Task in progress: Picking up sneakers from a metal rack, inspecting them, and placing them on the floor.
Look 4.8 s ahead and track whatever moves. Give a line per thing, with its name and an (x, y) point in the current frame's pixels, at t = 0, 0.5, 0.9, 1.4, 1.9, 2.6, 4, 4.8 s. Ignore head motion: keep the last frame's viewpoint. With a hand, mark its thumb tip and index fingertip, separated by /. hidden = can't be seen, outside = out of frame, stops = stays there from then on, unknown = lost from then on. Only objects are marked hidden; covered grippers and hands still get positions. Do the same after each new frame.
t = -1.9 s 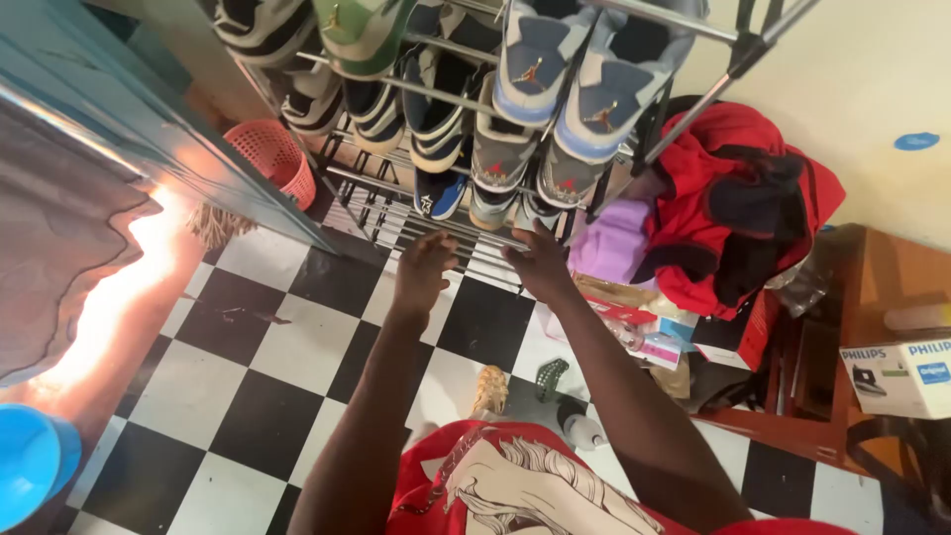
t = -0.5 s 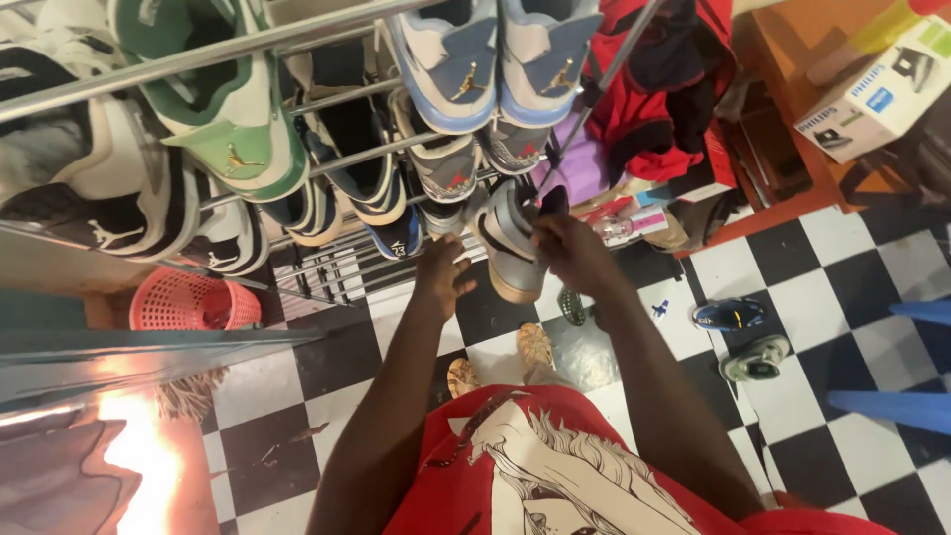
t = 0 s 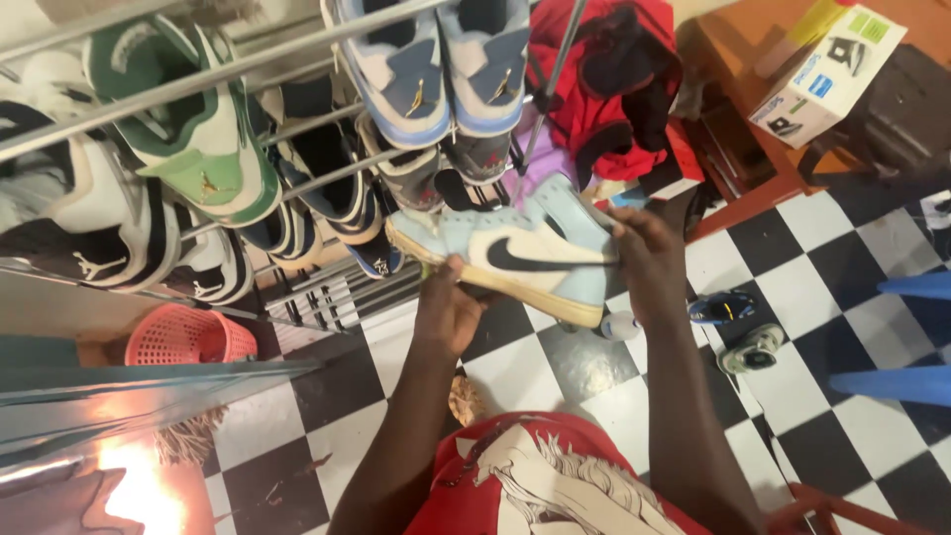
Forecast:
light blue and cream high-top sneaker: (513, 253) (626, 272) (828, 357) (948, 369) (871, 391) (726, 348) hidden hidden
left hand: (454, 259)/(469, 243) (642, 287)/(600, 224) (851, 333)/(824, 298) outside (917, 322)/(887, 318) (806, 325)/(793, 327) (921, 247)/(895, 239) (575, 442)/(560, 414)
right hand: (614, 227)/(613, 213) (741, 316)/(766, 280) outside/(890, 401) outside outside/(931, 404) (764, 359)/(762, 364) outside (702, 424)/(674, 423)

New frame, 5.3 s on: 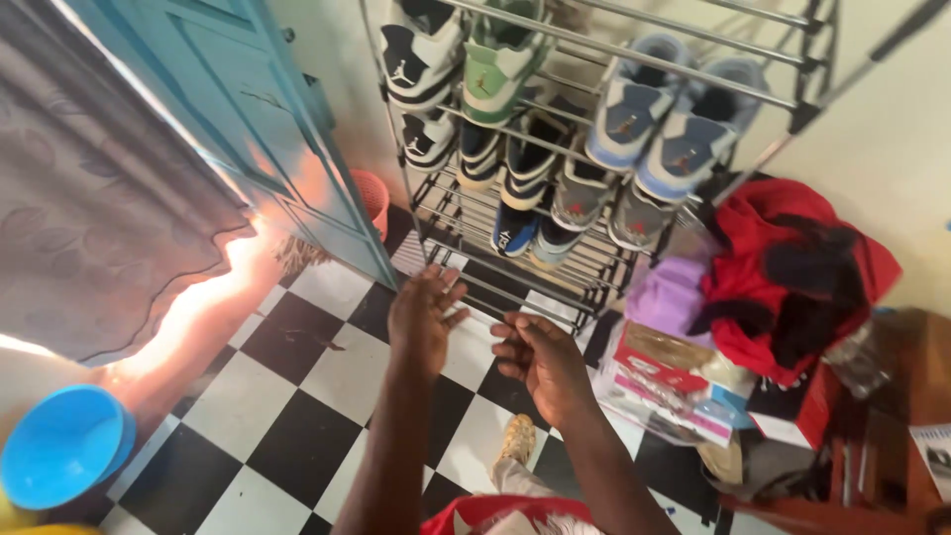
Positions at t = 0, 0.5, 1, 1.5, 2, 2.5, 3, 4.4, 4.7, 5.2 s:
navy and cream low-top sneaker: (530, 160) (530, 160) (536, 175) (509, 213) (538, 264) (572, 306) (563, 300) outside outside outside
left hand: (427, 276)/(439, 266) (422, 201)/(428, 192) (453, 156)/(453, 147) (486, 168)/(517, 187) (496, 187)/(502, 189) (565, 254)/(587, 255) (591, 261)/(615, 271) outside outside outside
right hand: (524, 322)/(510, 320) (494, 208)/(491, 202) (501, 198)/(510, 193) (509, 184)/(515, 194) (639, 281)/(621, 298) (617, 308)/(624, 350) (611, 308)/(601, 353) outside outside outside

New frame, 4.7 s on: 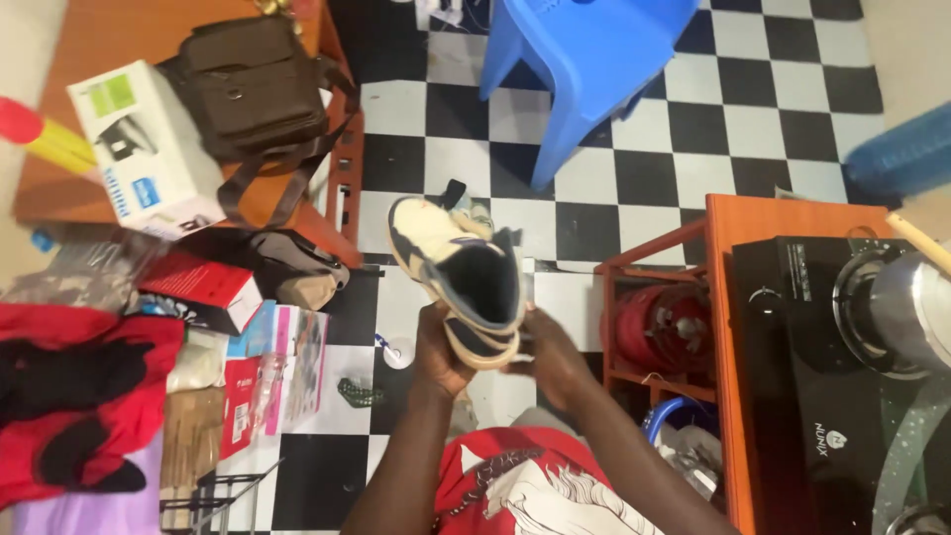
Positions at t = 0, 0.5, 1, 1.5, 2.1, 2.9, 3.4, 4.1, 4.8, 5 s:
navy and cream low-top sneaker: (458, 275) (489, 198) (527, 221) (546, 212) (533, 229) stops
left hand: (439, 300)/(477, 286) (481, 230)/(490, 231) (488, 237)/(485, 239) (506, 230)/(503, 230) (505, 196)/(503, 200) (380, 267)/(370, 254) outside outside outside outside
right hand: (527, 306)/(507, 307) (526, 219)/(506, 220) (536, 222)/(529, 227) (546, 223)/(543, 225) (522, 204)/(515, 207) (464, 178)/(455, 187) (328, 439)/(326, 441) outside outside outside

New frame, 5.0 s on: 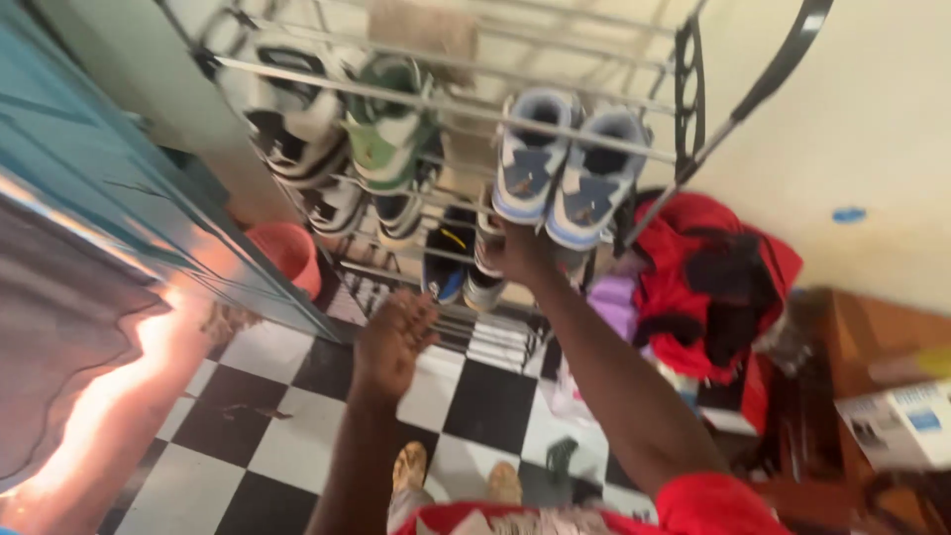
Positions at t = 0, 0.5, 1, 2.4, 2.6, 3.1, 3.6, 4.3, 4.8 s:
grey sneaker with white laces: (495, 238) (482, 246) (477, 272) (527, 337) (522, 348) (518, 380) (576, 464) outside outside
left hand: (393, 302)/(408, 293) (406, 281)/(422, 283) (426, 291)/(445, 302) (484, 316)/(466, 271) (462, 283)/(448, 234) (491, 269)/(494, 261) (594, 359)/(612, 348) outside outside
right hand: (488, 250)/(499, 216) (429, 278)/(452, 264) (424, 329)/(436, 304) (577, 408)/(587, 367) (580, 411)/(592, 380) (543, 448)/(583, 437) outside/(607, 523) outside outside

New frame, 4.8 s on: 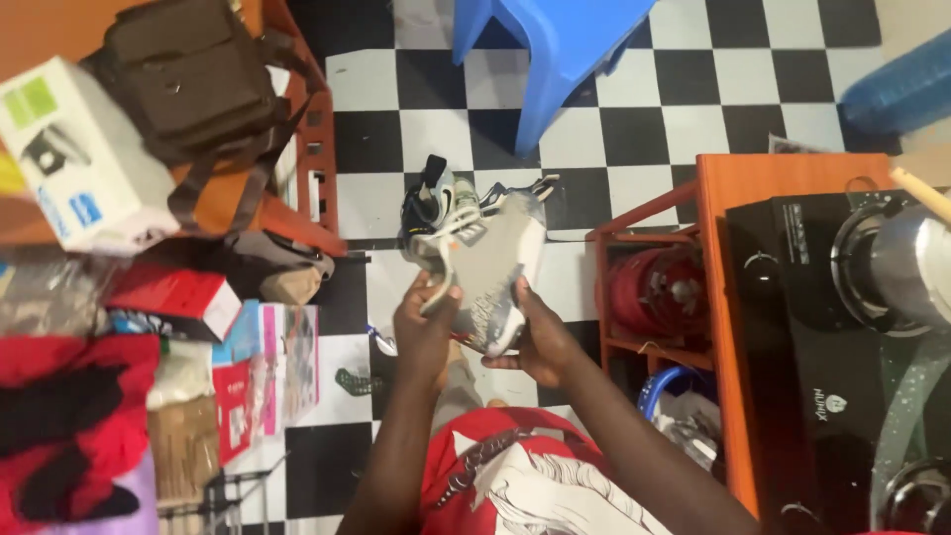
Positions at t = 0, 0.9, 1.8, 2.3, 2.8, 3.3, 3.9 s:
grey sneaker with white laces: (487, 265) (506, 274) (507, 248) stops
left hand: (449, 290)/(447, 288) (461, 242)/(464, 248) (469, 207)/(471, 210) (458, 199)/(464, 203) (348, 281)/(356, 268) outside outside
right hand: (522, 279)/(497, 289) (518, 247)/(511, 258) (511, 230)/(508, 233) (503, 173)/(496, 176) (441, 249)/(433, 252) outside outside

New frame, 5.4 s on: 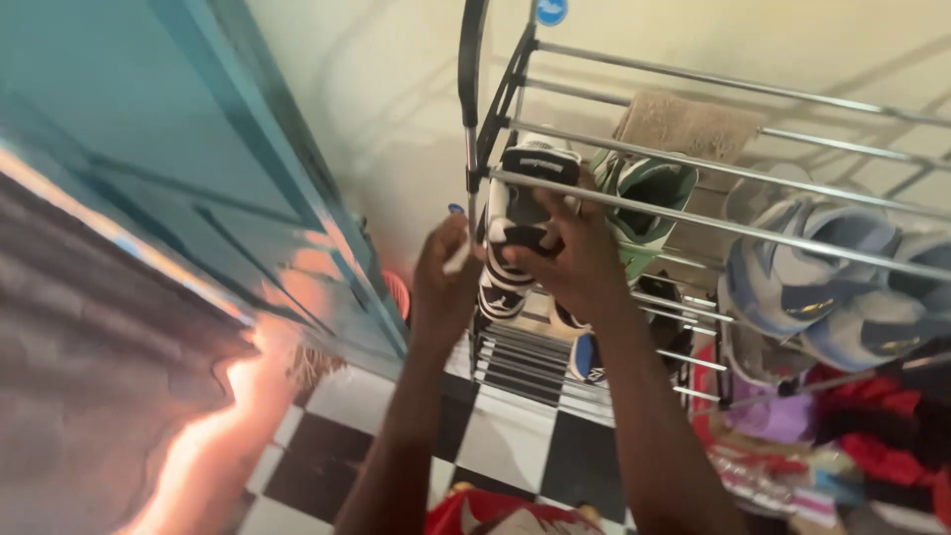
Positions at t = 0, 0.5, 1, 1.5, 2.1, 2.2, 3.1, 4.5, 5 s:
white and black Jordan sneaker: (528, 201) (528, 221) (530, 260) (531, 297) (585, 330) (597, 354) (707, 447) outside outside
left hand: (478, 252)/(458, 223) (458, 209)/(478, 207) (471, 278)/(463, 268) (483, 315)/(532, 314) (605, 401)/(603, 365) (640, 432)/(619, 372) (694, 368)/(693, 323) outside outside
right hand: (510, 255)/(557, 190) (508, 290)/(530, 259) (525, 343)/(538, 330) (541, 378)/(565, 316) (730, 471)/(722, 447) (712, 495)/(686, 448) outside outside outside

